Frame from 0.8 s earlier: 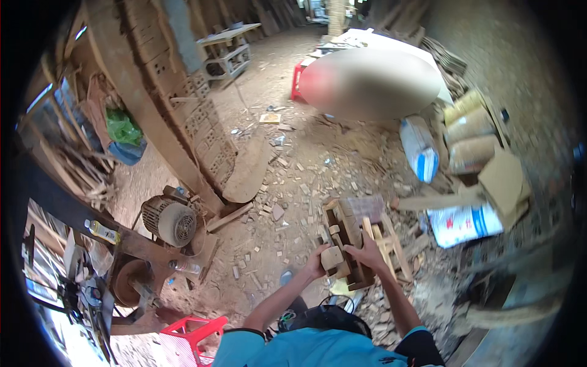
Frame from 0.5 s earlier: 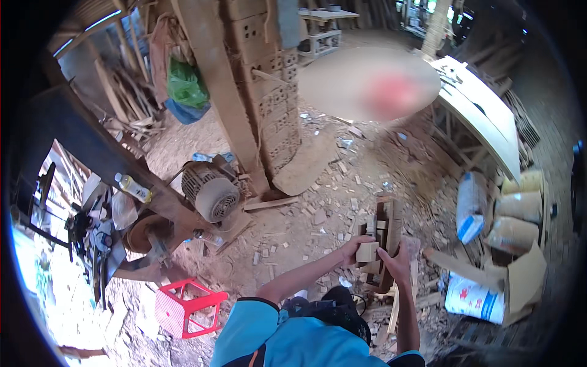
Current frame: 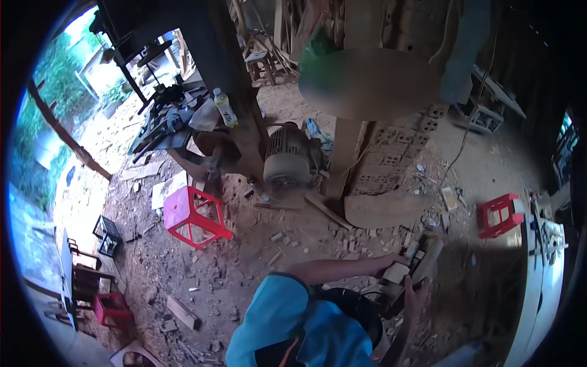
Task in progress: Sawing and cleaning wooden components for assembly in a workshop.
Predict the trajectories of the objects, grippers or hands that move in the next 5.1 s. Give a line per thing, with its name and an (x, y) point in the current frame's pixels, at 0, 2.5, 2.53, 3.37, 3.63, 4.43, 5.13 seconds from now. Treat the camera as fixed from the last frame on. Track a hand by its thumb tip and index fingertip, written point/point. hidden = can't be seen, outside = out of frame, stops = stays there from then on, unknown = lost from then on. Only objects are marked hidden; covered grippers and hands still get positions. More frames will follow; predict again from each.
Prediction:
open wooden box: (415, 273) (532, 269) stops
clear plastic bag: hidden hidden hidden hidden hidden (176, 128) (164, 111)
left hand: (411, 260)/(412, 266) (531, 246)/(534, 248) (530, 252)/(534, 254) (302, 314)/(292, 311) (252, 231)/(246, 227) (165, 131)/(165, 131) (156, 101)/(159, 100)
right hand: (410, 277)/(426, 273) (491, 290)/(488, 291) (485, 290)/(482, 291) (376, 247)/(375, 246) (385, 240)/(387, 243) (293, 199)/(296, 200) (239, 205)/(243, 204)

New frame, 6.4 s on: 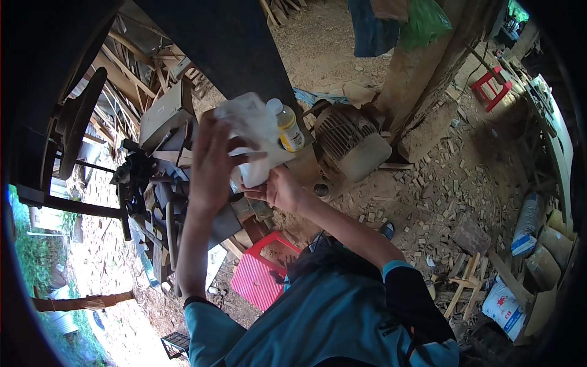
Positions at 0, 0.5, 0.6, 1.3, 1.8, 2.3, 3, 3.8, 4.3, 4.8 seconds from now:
clear plastic bag: (248, 136) (405, 160) (440, 167) (493, 139) (513, 85) (501, 47) (502, 36) (493, 43) (481, 43) (498, 47)
red plastic stool with taped seat: (492, 88) (492, 88) (492, 88) (492, 88) (492, 88) (492, 88) (492, 88) (499, 78) stops
left hand: (226, 126)/(232, 112) (434, 182)/(449, 164) (447, 194)/(467, 179) (497, 137)/(494, 133) (510, 77)/(506, 78) (501, 50)/(498, 48) (500, 41)/(503, 47) (494, 47)/(494, 49) (482, 47)/(478, 47) (495, 48)/(491, 46)
right hand: (267, 158)/(248, 165) (385, 157)/(365, 154) (427, 165)/(416, 159) (499, 139)/(492, 133) (508, 92)/(506, 80) (505, 61)/(503, 58) (509, 46)/(508, 46) (513, 51)/(514, 53) (501, 57)/(497, 57) (506, 68)/(504, 68)

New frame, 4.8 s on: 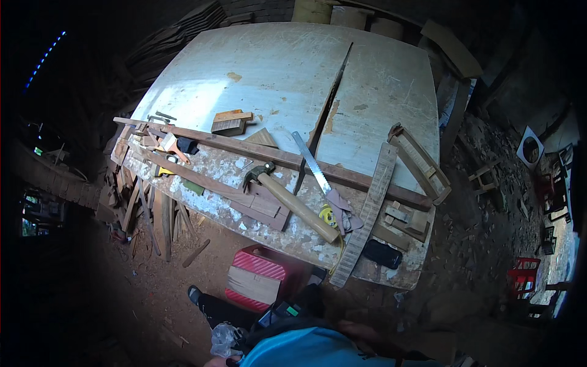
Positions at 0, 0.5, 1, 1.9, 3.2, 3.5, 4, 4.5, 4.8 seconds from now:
open wooden box: (419, 163) (419, 163) (419, 163) (421, 174) (429, 230) (354, 209) (276, 226) (276, 208) (273, 207)
clear plastic bag: (226, 339) (220, 259) (211, 260) (305, 138) stops
long tapered wooden slat: (213, 184) (213, 184) (213, 184) (213, 184) (209, 179) (206, 177) (198, 176) (201, 171) (190, 173)
left hand: (238, 341)/(237, 347) (213, 273)/(211, 267) (231, 262)/(235, 255) (245, 208)/(243, 190) (245, 192)/(246, 188) (249, 190)/(244, 175) (245, 188)/(243, 172) (245, 170)/(251, 164) (249, 174)/(253, 167)
right hand: (337, 328)/(331, 329) (297, 309)/(296, 305) (225, 271)/(231, 243) (370, 149)/(378, 139) (401, 276)/(390, 263) (340, 255)/(336, 233) (267, 247)/(277, 247) (269, 228)/(282, 226) (272, 229)/(280, 218)

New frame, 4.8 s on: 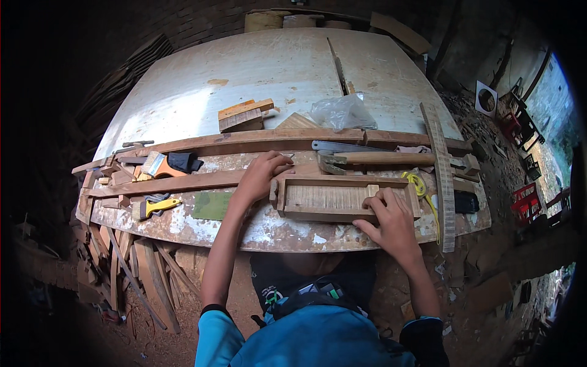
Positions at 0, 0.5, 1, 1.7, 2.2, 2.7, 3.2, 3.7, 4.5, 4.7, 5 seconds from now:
clear plastic bag: (343, 113) (343, 113) (364, 52) (359, 149) (409, 137) (323, 175) (318, 183) (309, 184) (334, 165) (338, 166) (337, 160)
left hand: (287, 172)/(287, 164) (341, 115)/(331, 99) (361, 23)/(369, 32) (316, 171)/(310, 131) (371, 130)/(382, 139) (289, 154)/(294, 158) (288, 176)/(297, 161) (290, 173)/(293, 156) (309, 139)/(312, 130) (312, 139)/(315, 131) (316, 128)/(319, 128)
right hand: (359, 226)/(368, 204) (423, 211)/(431, 197) (434, 174)/(421, 159) (403, 132)/(401, 128) (433, 95)/(430, 105) (328, 150)/(342, 151) (321, 156)/(334, 155) (307, 168)/(331, 164) (377, 157)/(369, 155) (377, 162)/(368, 150) (368, 191)/(365, 155)

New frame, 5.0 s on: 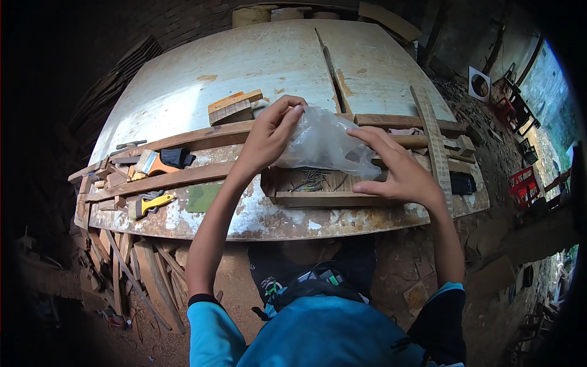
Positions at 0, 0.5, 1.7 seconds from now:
clear plastic bag: (326, 142) (326, 126) (320, 161)
left hand: (303, 113)/(307, 113) (311, 131)/(299, 104) (228, 173)/(251, 133)
right hand: (359, 173)/(355, 136) (357, 118)/(359, 117) (389, 134)/(367, 128)

